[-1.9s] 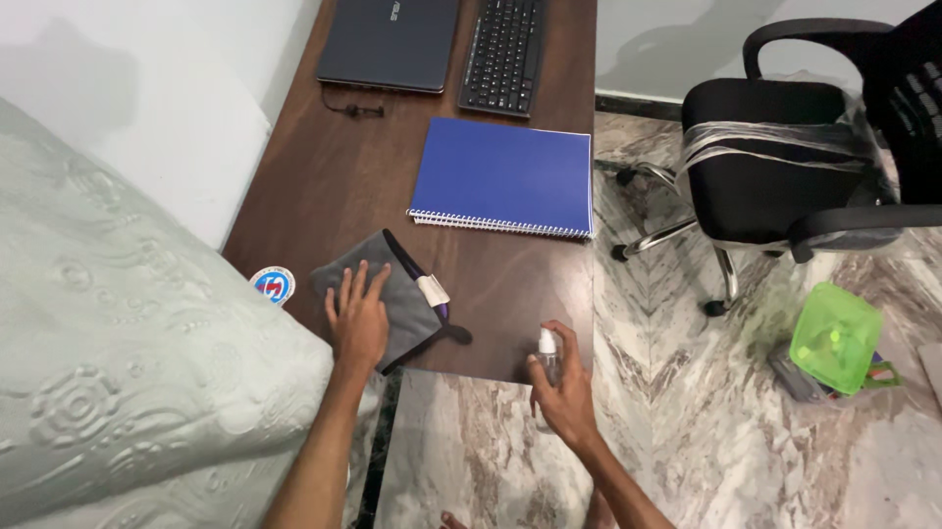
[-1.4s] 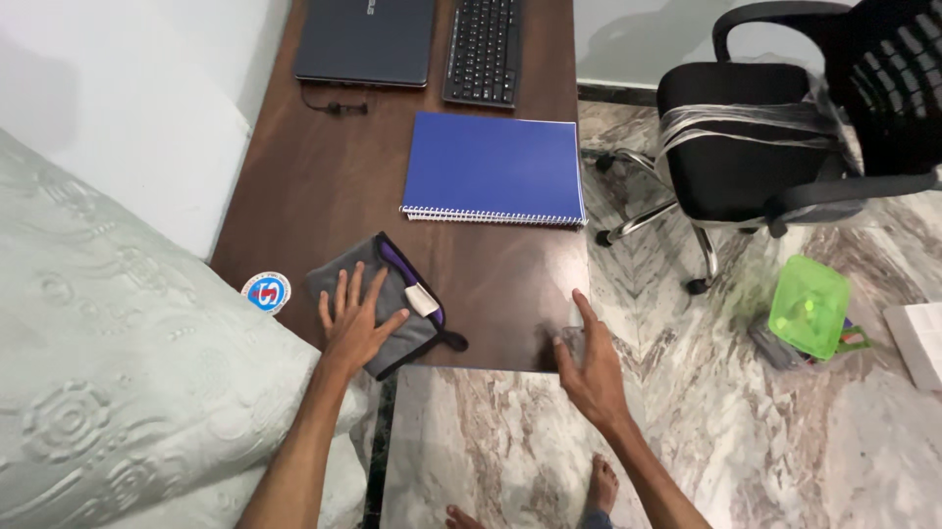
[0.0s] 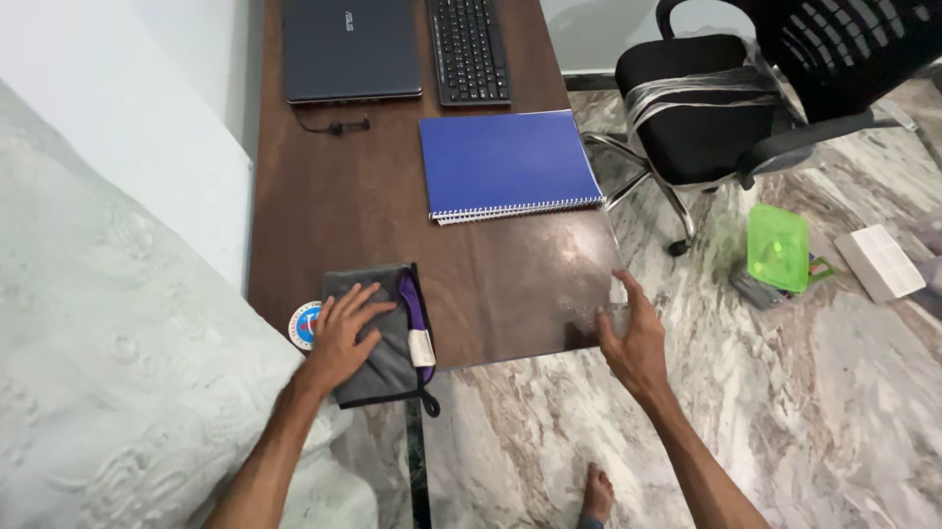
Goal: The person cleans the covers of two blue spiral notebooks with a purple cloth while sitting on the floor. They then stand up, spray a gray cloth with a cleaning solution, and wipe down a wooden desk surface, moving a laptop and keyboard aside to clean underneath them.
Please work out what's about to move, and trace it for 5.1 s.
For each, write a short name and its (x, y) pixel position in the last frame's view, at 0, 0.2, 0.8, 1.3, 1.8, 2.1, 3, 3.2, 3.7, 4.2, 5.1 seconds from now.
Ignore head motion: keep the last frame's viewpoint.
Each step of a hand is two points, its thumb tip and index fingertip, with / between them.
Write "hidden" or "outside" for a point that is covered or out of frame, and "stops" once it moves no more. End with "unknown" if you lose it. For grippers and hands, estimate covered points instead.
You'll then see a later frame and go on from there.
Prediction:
gray cleaning cloth: (375, 335) (380, 344) (366, 344) (368, 354) (417, 354) (444, 342) (523, 322) (555, 318) (541, 328) (508, 333) (530, 298)
small clear spray bottle: (618, 312) (584, 307) (534, 320) (573, 299) (437, 320) (409, 334) (446, 289) (422, 294) stops
left hand: (377, 336)/(391, 309) (372, 321)/(355, 284) (336, 330)/(309, 310) (337, 343)/(318, 326) (406, 317)/(397, 302) (416, 308)/(423, 319) (470, 285)/(445, 267) (447, 295)/(425, 289) (444, 295)/(422, 290) (443, 299)/(416, 284) (439, 296)/(413, 280)
right hand: (601, 311)/(619, 273) (568, 315)/(585, 274) (518, 324)/(529, 283) (558, 304)/(575, 261) (435, 310)/(447, 284) (448, 324)/(468, 282) (489, 330)/(494, 276) (519, 315)/(537, 267) (512, 361)/(501, 307) (486, 361)/(468, 307) (492, 300)/(497, 253)

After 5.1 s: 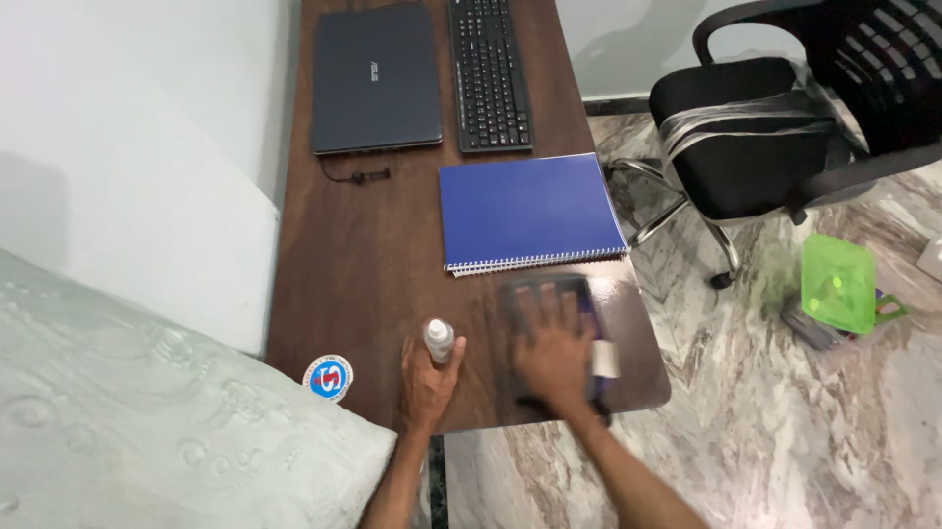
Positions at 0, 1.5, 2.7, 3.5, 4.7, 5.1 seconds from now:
gray cleaning cloth: (556, 341) (589, 330) (443, 348) (678, 369) outside (939, 244)
small clear spray bottle: (439, 342) (439, 345) (284, 376) (630, 319) outside (916, 228)
left hand: (461, 341)/(434, 323) (462, 342)/(438, 325) (307, 370)/(284, 365) (652, 331)/(647, 328) outside (932, 225)/(919, 231)
right hand: (517, 341)/(522, 293) (553, 333)/(557, 285) (412, 351)/(406, 303) (683, 327)/(664, 306) outside outside

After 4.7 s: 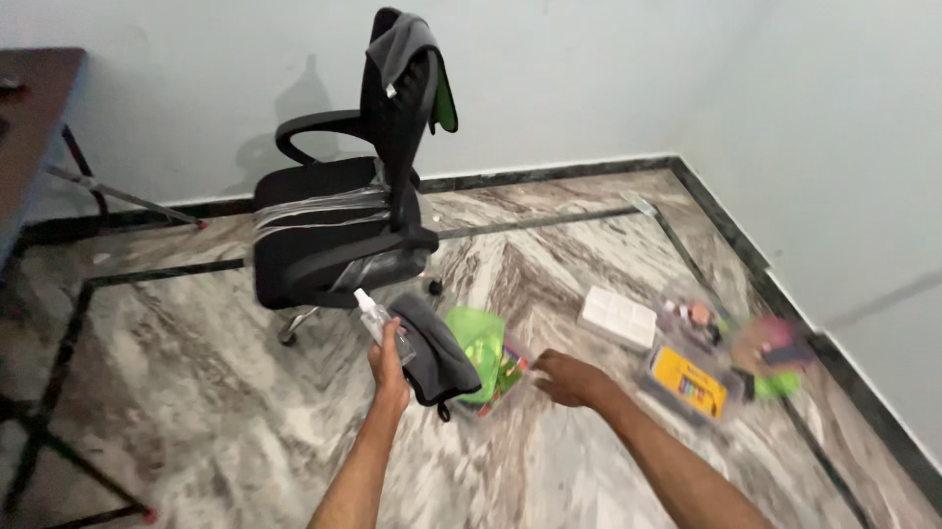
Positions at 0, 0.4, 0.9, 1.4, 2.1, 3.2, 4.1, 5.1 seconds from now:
gray cleaning cloth: (431, 350) (477, 333) (445, 349) (420, 376) (435, 443) (450, 439) (423, 379) outside
small clear spray bottle: (380, 323) (451, 320) (416, 345) (393, 379) (420, 418) (444, 409) (395, 381) outside
white compartment tray: (618, 317) (618, 317) (601, 323) (562, 317) (472, 356) (453, 362) (437, 368) (437, 368)
left hand: (394, 321)/(400, 330) (459, 317)/(462, 322) (420, 344)/(421, 345) (389, 373)/(395, 375) (431, 401)/(415, 395) (460, 404)/(436, 393) (390, 377)/(389, 355) outside
right hand: (535, 383)/(531, 370) (581, 324)/(580, 317) (571, 338)/(579, 318) (550, 348)/(549, 335) (464, 392)/(461, 382) (474, 339)/(474, 324) (432, 365)/(421, 359) outside

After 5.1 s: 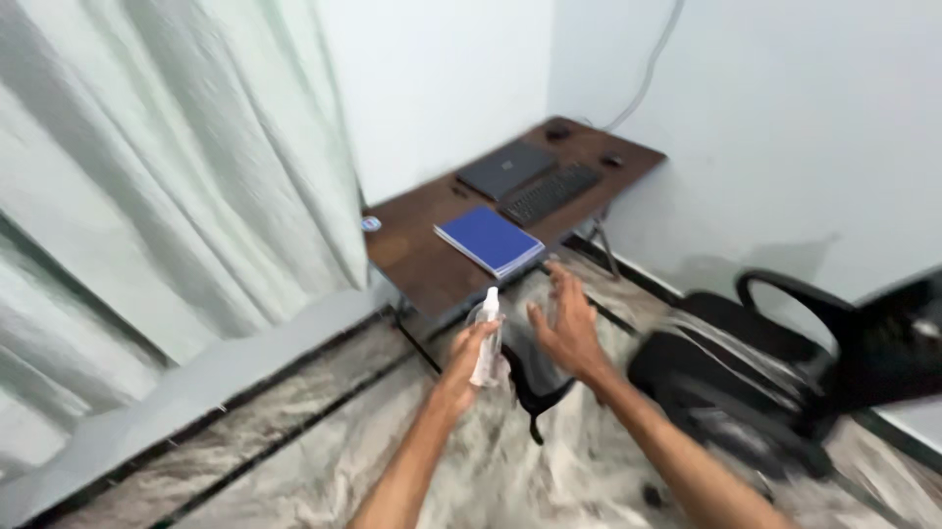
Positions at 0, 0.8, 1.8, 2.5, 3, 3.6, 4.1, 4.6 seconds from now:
gray cleaning cloth: (536, 357) (343, 215) (304, 259) (306, 237) (319, 228) (383, 267) (368, 243) (380, 229)
small clear spray bottle: (486, 341) (409, 227) (403, 222) (364, 224) (404, 235) (442, 252) stops
left hand: (495, 327)/(506, 324) (357, 222)/(357, 222) (346, 246)/(361, 236) (339, 226)/(354, 235) (343, 214)/(356, 222) (384, 238)/(382, 241) (373, 248)/(385, 229) (389, 242)/(397, 221)
right hand: (528, 312)/(544, 274) (399, 220)/(421, 194) (399, 219)/(419, 209) (361, 221)/(379, 211) (398, 230)/(412, 230) (432, 265)/(452, 276) (401, 252)/(415, 242) (397, 257)/(412, 243)

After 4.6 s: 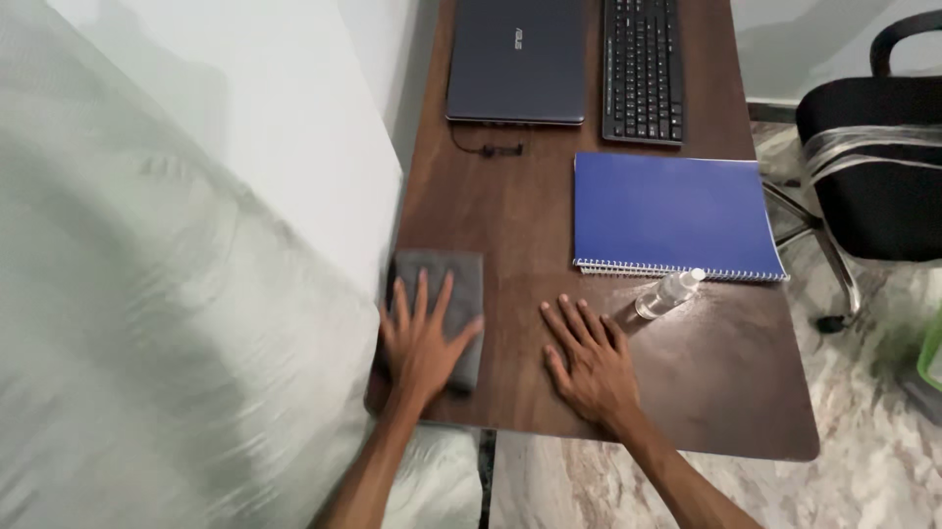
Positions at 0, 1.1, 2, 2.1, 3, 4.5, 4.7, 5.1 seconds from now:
gray cleaning cloth: (437, 316) (448, 243) (476, 228) (462, 222) (490, 308) (725, 421) (645, 383) (733, 392)
small clear spray bottle: (665, 295) (665, 295) (665, 295) (665, 295) (665, 295) (516, 305) (459, 302) (460, 308)
left hand: (481, 327)/(448, 276) (489, 238)/(456, 195) (403, 284)/(393, 250) (406, 286)/(392, 251) (401, 294)/(387, 258) (531, 329)/(515, 301) (476, 320)/(454, 306) (481, 323)/(457, 303)
right hand: (550, 351)/(548, 305) (542, 351)/(547, 303) (446, 245)/(449, 198) (431, 238)/(436, 192) (455, 313)/(464, 266) (680, 409)/(713, 365) (590, 372)/(625, 329) (694, 367)/(728, 325)

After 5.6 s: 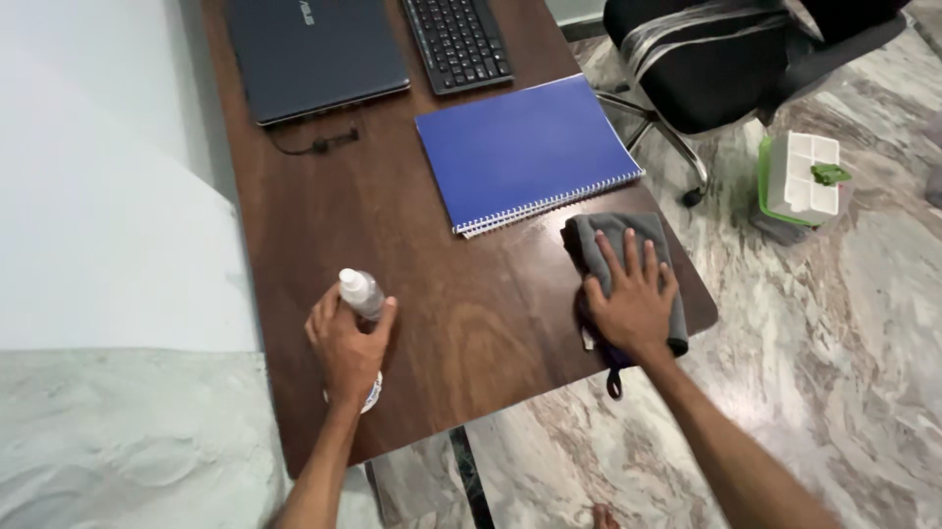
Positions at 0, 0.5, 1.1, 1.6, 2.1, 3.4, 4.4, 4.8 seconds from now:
gray cleaning cloth: (627, 285) (425, 280) (369, 207) (438, 350) (441, 329) (327, 212) (387, 396) (552, 303)
small clear spray bottle: (362, 297) (323, 308) (327, 303) (319, 304) (329, 309) (316, 331) (284, 334) (316, 332)
left hand: (390, 302)/(354, 285) (346, 310)/(323, 296) (343, 309)/(316, 279) (346, 315)/(305, 288) (358, 319)/(324, 290) (337, 336)/(306, 315) (325, 329)/(283, 303) (347, 337)/(308, 308)
right hand: (587, 278)/(601, 230) (397, 309)/(382, 253) (335, 222)/(333, 170) (416, 392)/(390, 331) (406, 355)/(395, 300) (329, 255)/(283, 220) (359, 452)/(330, 399) (515, 293)/(526, 247)

